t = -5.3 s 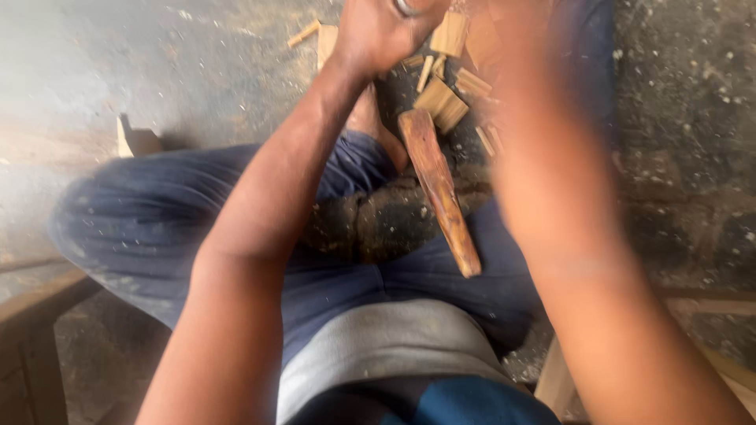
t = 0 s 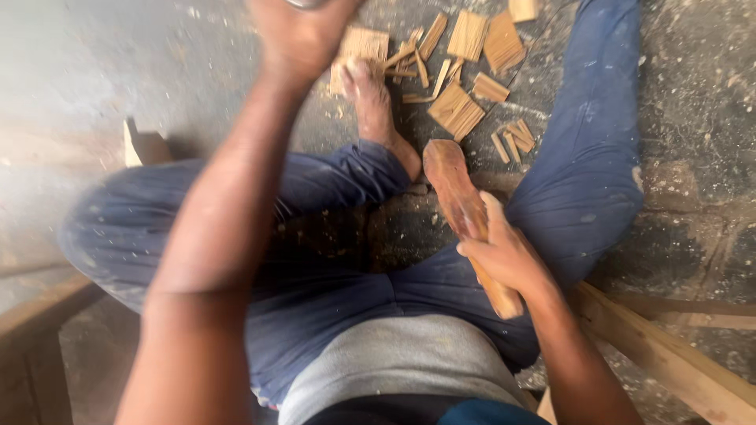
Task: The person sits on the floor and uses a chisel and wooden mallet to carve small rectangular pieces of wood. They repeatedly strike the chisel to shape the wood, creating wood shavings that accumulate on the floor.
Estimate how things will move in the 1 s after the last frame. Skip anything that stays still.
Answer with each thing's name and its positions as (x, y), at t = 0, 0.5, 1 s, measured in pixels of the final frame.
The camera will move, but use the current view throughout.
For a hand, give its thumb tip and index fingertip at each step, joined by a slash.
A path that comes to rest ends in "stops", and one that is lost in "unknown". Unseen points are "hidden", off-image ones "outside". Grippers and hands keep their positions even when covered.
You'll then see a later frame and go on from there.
chisel with metal-ringed wooden handle: hidden (163, 54) (175, 44)
small narrow wood strip: hidden (401, 56) (518, 111)
right hand: (461, 237)/(486, 184) (410, 85)/(413, 72) (514, 128)/(517, 117)

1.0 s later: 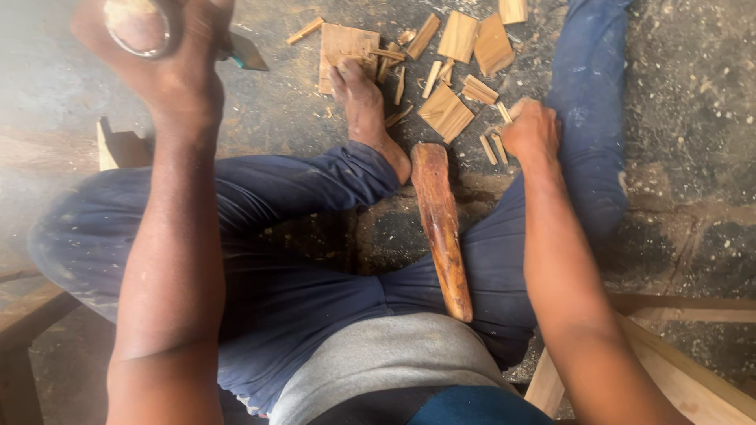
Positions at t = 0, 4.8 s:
chisel with metal-ringed wooden handle: (165, 32) (370, 1)
club-shaped wooden mallet: (441, 229) (512, 143)
left hand: (196, 3)/outside outside
right hand: (501, 128)/(504, 118) (502, 184)/(516, 126)

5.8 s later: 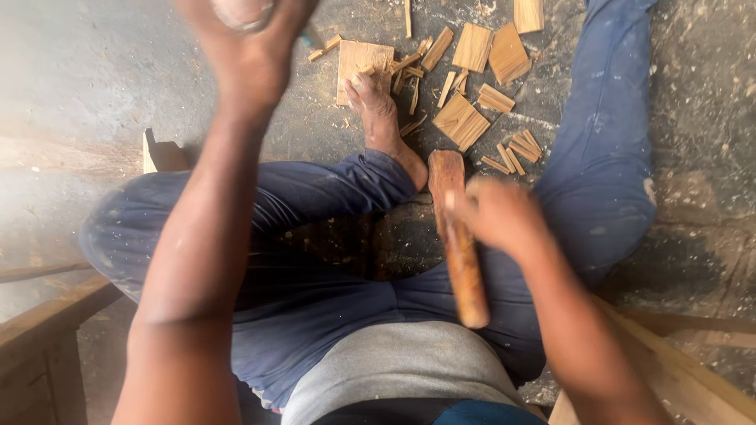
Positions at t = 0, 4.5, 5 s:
chisel with metal-ringed wooden handle: (254, 14) (396, 20) (390, 21)
club-shaped wooden mallet: (457, 236) (547, 159) (527, 186)
left hand: outside (437, 18)/(422, 14) unknown
right hand: (459, 196)/(473, 187) (503, 200)/(528, 128) (490, 214)/(513, 148)

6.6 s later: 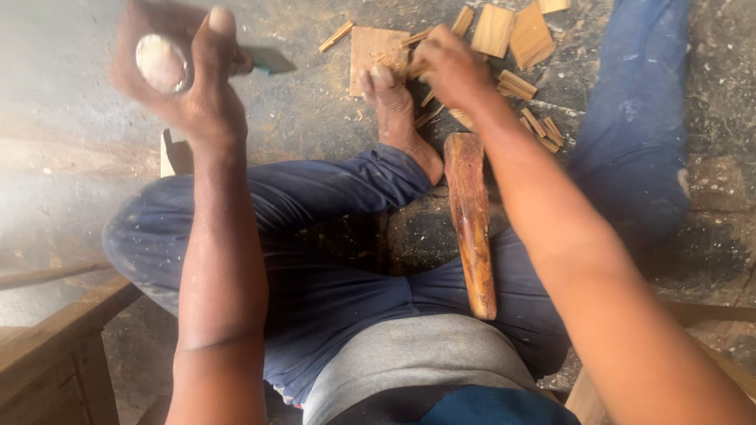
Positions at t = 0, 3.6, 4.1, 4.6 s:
chisel with metal-ringed wooden handle: (195, 61) hidden (398, 30) (297, 9)
club-shaped wooden mallet: (470, 222) (642, 143) (565, 106) (475, 219)
right hand: (428, 72)/(423, 61) (621, 177)/(654, 69) (522, 139)/(575, 17) (462, 212)/(487, 167)

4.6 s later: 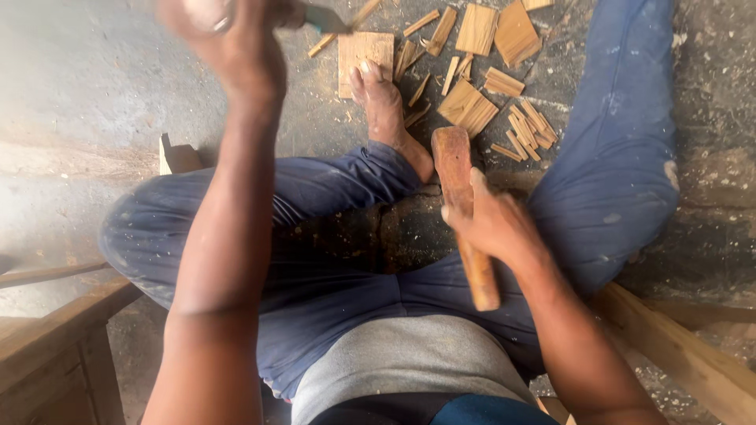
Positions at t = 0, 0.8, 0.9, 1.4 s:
chisel with metal-ringed wooden handle: (254, 14) (216, 39) (214, 33) (190, 41)
small rectangular wood piece: hidden (528, 116) (508, 71) (386, 53)
left hand: outside outside/(172, 12) outside/(179, 16) outside/(154, 17)
right hand: (450, 208)/(477, 161) (519, 117)/(539, 113) (495, 80)/(504, 72) (390, 53)/(385, 46)

